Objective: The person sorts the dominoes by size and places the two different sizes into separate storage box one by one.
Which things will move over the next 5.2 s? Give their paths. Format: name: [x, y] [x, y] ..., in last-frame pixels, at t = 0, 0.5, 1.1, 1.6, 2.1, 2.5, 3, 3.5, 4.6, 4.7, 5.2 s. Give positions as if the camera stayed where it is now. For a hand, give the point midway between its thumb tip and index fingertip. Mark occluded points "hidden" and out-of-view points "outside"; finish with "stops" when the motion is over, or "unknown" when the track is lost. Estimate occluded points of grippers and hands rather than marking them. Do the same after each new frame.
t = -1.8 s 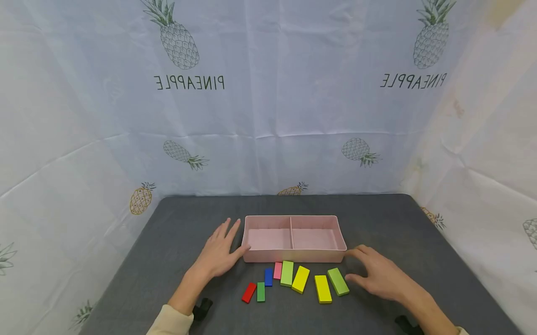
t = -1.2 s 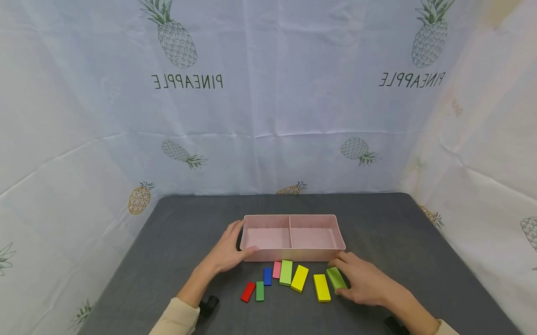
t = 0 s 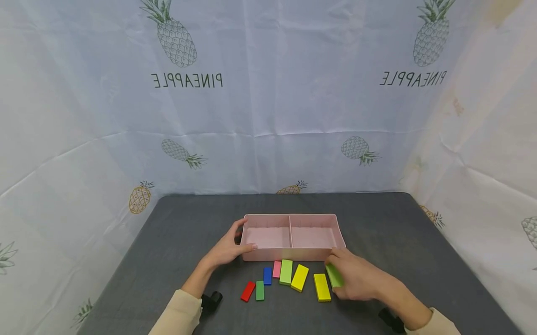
large light green domino: [335, 275] [330, 255] [322, 233] [313, 227] [303, 232] [301, 235] [297, 236] stops
right hand: [330, 282] [326, 261] [318, 238] [309, 232] [299, 237] [297, 240] [293, 241] [299, 235] [316, 284] [315, 288] [314, 299]

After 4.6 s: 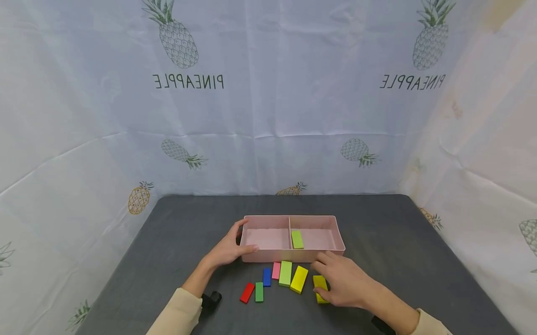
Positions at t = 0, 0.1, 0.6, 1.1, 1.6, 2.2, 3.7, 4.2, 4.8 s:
large yellow domino: [321, 288] [321, 289] [321, 290] [320, 285] [318, 267] [317, 244] [307, 238] stops
right hand: [315, 285] [314, 289] [313, 300] [313, 292] [312, 272] [312, 248] [304, 242] [298, 241] [300, 235]

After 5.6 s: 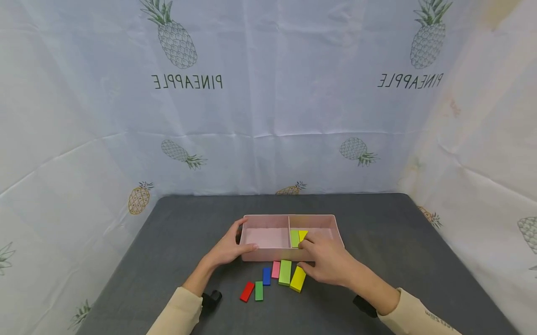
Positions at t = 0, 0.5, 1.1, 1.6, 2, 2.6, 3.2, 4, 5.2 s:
large yellow domino: [298, 279] [298, 279] [297, 280] [302, 279] [305, 266] [312, 239] [315, 229] [314, 235] hidden
right hand: [301, 262] [296, 280] [291, 290] [295, 288] [299, 272] [307, 244] [310, 235] [311, 244] [301, 242]

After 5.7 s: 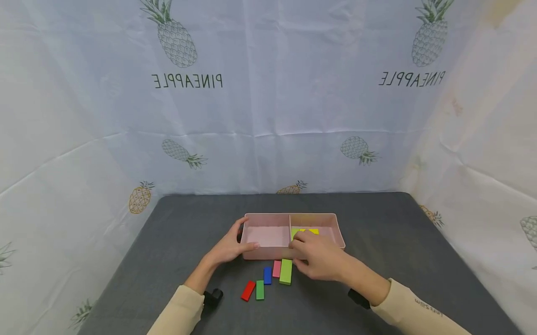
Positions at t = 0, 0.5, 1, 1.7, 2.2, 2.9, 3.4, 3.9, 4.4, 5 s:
large light green domino: [286, 271] [286, 271] [284, 272] [290, 282] [300, 274] [310, 245] [319, 230] [323, 228] [323, 234] [322, 236]
right hand: [293, 260] [286, 276] [282, 283] [285, 292] [296, 281] [306, 253] [316, 238] [320, 236] [322, 241] [318, 242]

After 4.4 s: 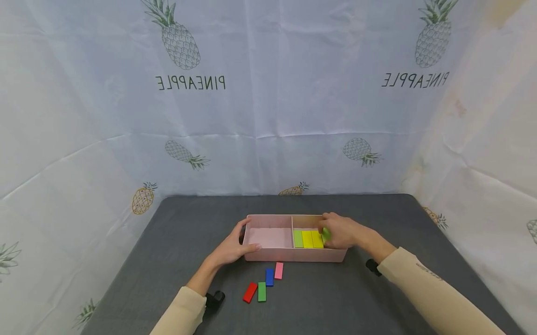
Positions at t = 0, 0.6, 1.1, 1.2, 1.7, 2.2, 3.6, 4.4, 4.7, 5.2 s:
left hand: [254, 233] [254, 233] [254, 233] [254, 233] [254, 233] [253, 234] [253, 247] [281, 273] [284, 281] [283, 286]
right hand: [324, 243] [320, 244] [319, 237] [319, 236] [326, 235] [340, 230] [339, 237] stops

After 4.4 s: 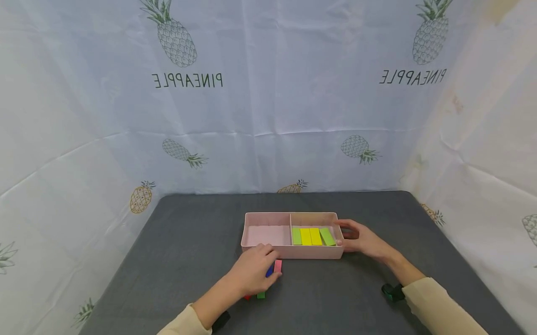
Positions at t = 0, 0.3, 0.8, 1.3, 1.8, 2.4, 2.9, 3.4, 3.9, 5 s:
small pink domino: [278, 267] [279, 272] [280, 275] [280, 279] [276, 264] [277, 235] [280, 229] [284, 231] [288, 236] [288, 236]
left hand: [280, 270] [283, 278] [281, 283] [282, 283] [278, 268] [281, 238] [283, 234] [286, 239] [287, 236] [280, 249]

